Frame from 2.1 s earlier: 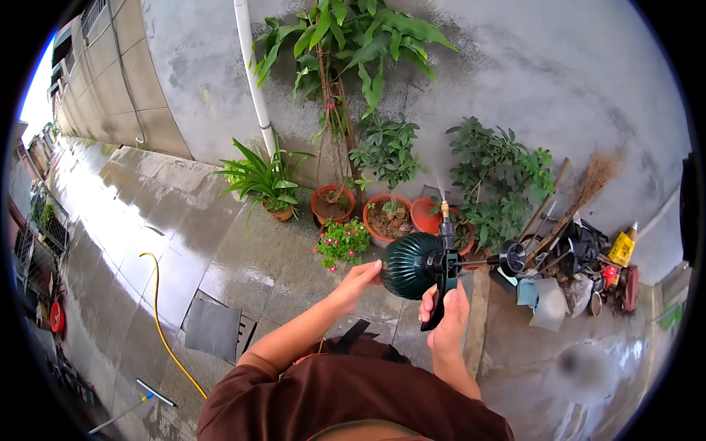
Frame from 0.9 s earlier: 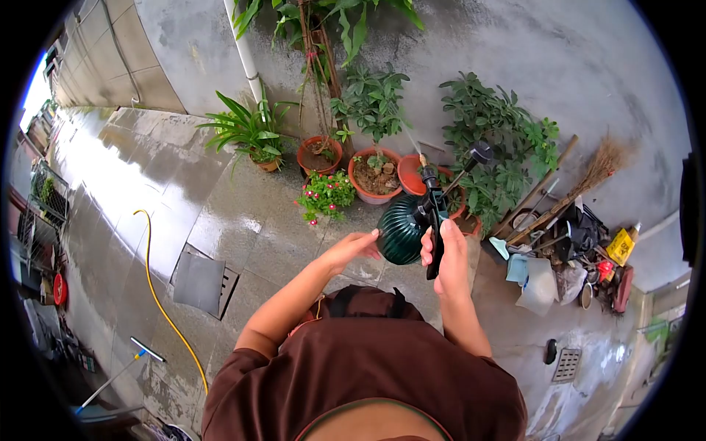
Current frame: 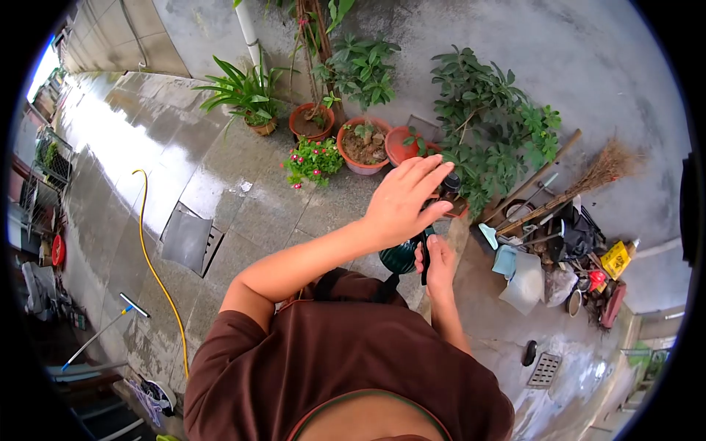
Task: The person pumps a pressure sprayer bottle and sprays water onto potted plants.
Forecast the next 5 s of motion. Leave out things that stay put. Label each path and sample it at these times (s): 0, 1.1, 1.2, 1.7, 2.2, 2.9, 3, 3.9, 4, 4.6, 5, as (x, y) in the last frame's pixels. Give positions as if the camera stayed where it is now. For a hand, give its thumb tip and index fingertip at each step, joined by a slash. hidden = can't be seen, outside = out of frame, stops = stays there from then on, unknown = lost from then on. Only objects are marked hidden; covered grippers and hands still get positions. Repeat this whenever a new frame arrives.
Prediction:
dark green pump sprayer bottle: (406, 249) (401, 248) (401, 251) (396, 251) (395, 249) (397, 250) (394, 253) (399, 260) (399, 258) (393, 254) (399, 245)
left hand: (444, 205)/(449, 163) (492, 221)/(472, 204) (471, 229)/(456, 215) (496, 229)/(476, 212) (485, 226)/(468, 212) (487, 227)/(467, 216) (487, 230)/(465, 218) (464, 242)/(446, 229) (459, 245)/(443, 232) (449, 223)/(442, 208) (385, 236)/(386, 218)
right hand: (433, 235)/(421, 248) (422, 243)/(413, 252) (425, 242)/(415, 250) (421, 245)/(410, 251) (423, 241)/(410, 245) (420, 246)/(408, 249) (419, 246)/(408, 250) (424, 250)/(413, 253) stops

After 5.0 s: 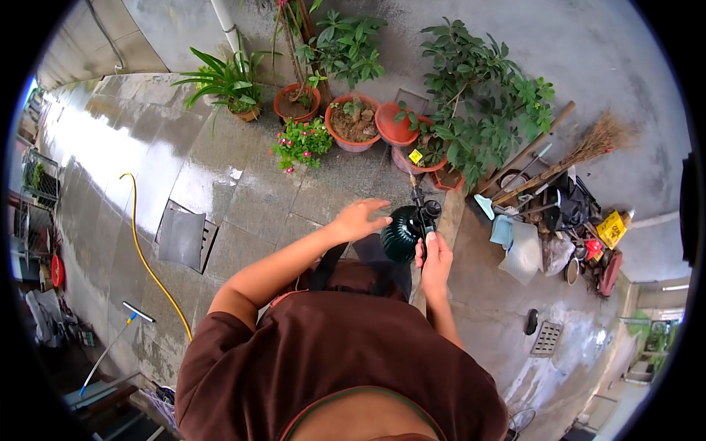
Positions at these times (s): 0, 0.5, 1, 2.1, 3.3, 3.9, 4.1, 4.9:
dark green pump sprayer bottle: (406, 230) (398, 229) (395, 225) (409, 257) (499, 314) (500, 319) (510, 319) (506, 311)
left hand: (390, 221)/(389, 202) (382, 230)/(384, 207) (377, 235)/(383, 203) (389, 258)/(393, 235) (509, 312)/(513, 290) (545, 302)/(543, 293) (575, 302)/(574, 297) (573, 296)/(569, 292)
right hand: (432, 233)/(419, 243) (427, 228)/(414, 239) (429, 232)/(413, 243) (439, 256)/(426, 267) (521, 312)/(509, 320) (523, 309)/(511, 316) (525, 306)/(513, 313) (513, 300)/(503, 310)

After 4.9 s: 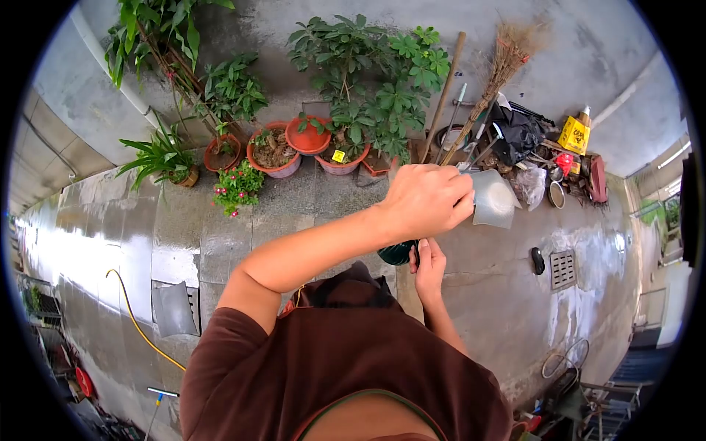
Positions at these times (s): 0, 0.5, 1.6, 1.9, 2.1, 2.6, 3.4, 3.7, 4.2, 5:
dark green pump sprayer bottle: (397, 251) (399, 252) (400, 266) (400, 255) (400, 257) (400, 263) (396, 263) (397, 263) (395, 265) (405, 244)
left hand: (464, 196)/(454, 194) (461, 203)/(449, 203) (438, 225)/(430, 224) (462, 209)/(448, 209) (465, 207)/(451, 209) (449, 226)/(436, 225) (445, 224)/(433, 224) (458, 216)/(444, 218) (444, 232)/(433, 227) (383, 233)/(385, 228)
right hand: (423, 239)/(416, 255) (427, 237)/(415, 245) (427, 247)/(416, 258) (428, 242)/(416, 250) (425, 245)/(415, 255) (428, 249)/(418, 261) (427, 248)/(414, 255) (424, 251)/(416, 264) (428, 252)/(415, 258) (432, 250)/(422, 262)

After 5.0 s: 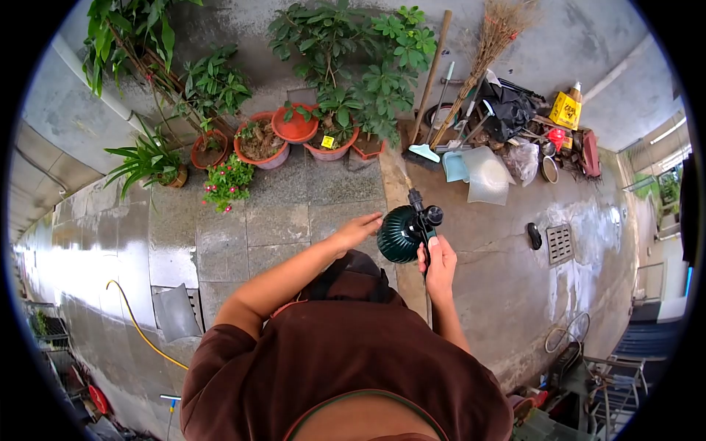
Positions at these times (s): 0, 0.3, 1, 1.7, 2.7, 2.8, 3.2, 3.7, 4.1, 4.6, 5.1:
dark green pump sprayer bottle: (405, 233) (402, 235) (395, 245) (400, 241) (391, 245) (391, 248) (402, 255) (447, 225) (450, 231) (448, 239) (490, 219)
left hand: (380, 221)/(381, 215) (379, 219)/(381, 223) (376, 231)/(379, 244) (379, 223)/(383, 231) (370, 227)/(373, 234) (371, 231)/(373, 237) (379, 239)/(384, 243) (405, 215)/(412, 218) (415, 211)/(419, 215) (458, 209)/(458, 189) (503, 223)/(514, 197)
right hand: (433, 237)/(423, 250) (431, 240)/(422, 253) (424, 240)/(414, 255) (432, 242)/(418, 256) (424, 241)/(409, 255) (424, 243)/(409, 256) (445, 248)/(427, 257) (489, 227)/(470, 235) (482, 223)/(467, 234) (475, 229)/(463, 240) (499, 226)/(484, 234)

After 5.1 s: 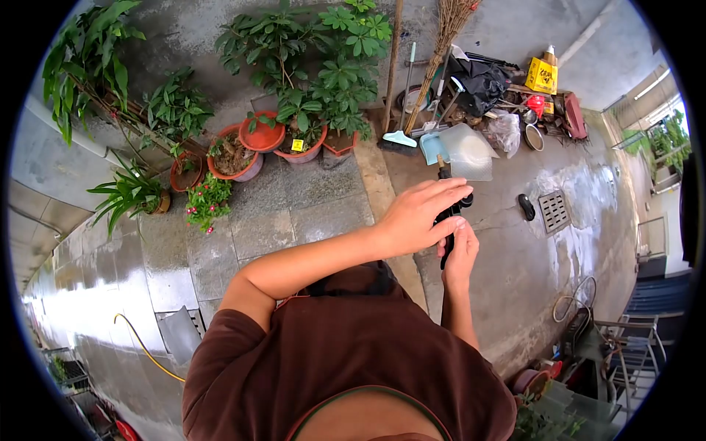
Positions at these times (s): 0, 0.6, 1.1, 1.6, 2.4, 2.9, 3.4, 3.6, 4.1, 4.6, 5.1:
dark green pump sprayer bottle: (447, 216) (407, 255) (417, 252) (448, 225) (415, 251) (436, 225) (411, 251) (412, 254) (419, 252) (439, 233) (415, 254)
left hand: (458, 221)/(469, 189) (426, 224)/(426, 206) (439, 231)/(444, 206) (461, 238)/(471, 203) (433, 226)/(440, 204) (443, 236)/(462, 197) (425, 229)/(432, 205) (421, 231)/(426, 210) (430, 237)/(439, 213) (446, 244)/(461, 215) (435, 229)/(442, 208)
right hand: (462, 220)/(446, 231) (432, 233)/(422, 249) (447, 231)/(435, 246) (463, 227)/(448, 243) (442, 232)/(433, 248) (466, 218)/(448, 231) (441, 226)/(431, 242) (436, 230)/(427, 247) (449, 230)/(437, 246) (465, 229)/(449, 242) (446, 234)/(435, 250)

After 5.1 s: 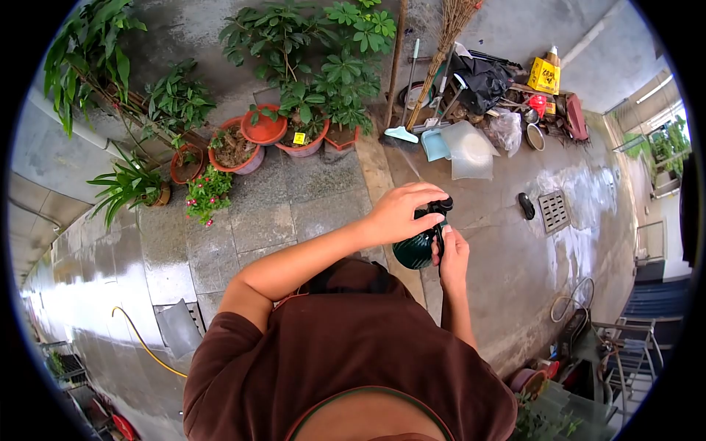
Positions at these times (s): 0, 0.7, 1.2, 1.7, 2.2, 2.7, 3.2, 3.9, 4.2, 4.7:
dark green pump sprayer bottle: (417, 245) (439, 218) (424, 227) (414, 237) (404, 197) (400, 217) (413, 209) (402, 197) (393, 203) (335, 197)
left hand: (438, 219)/(445, 198) (431, 209)/(434, 182) (407, 211)/(408, 210) (398, 224)/(398, 227) (389, 197)/(379, 180) (388, 216)/(378, 205) (404, 209)/(390, 198) (395, 204)/(382, 186) (382, 206)/(374, 193) (346, 142)/(329, 130)
right hand: (449, 226)/(437, 242) (473, 219)/(456, 229) (459, 220)/(444, 231) (437, 224)/(427, 239) (438, 194)/(425, 209) (419, 198)/(413, 214) (437, 195)/(430, 210) (424, 178)/(417, 194) (408, 182)/(406, 199) (352, 168)/(354, 187)

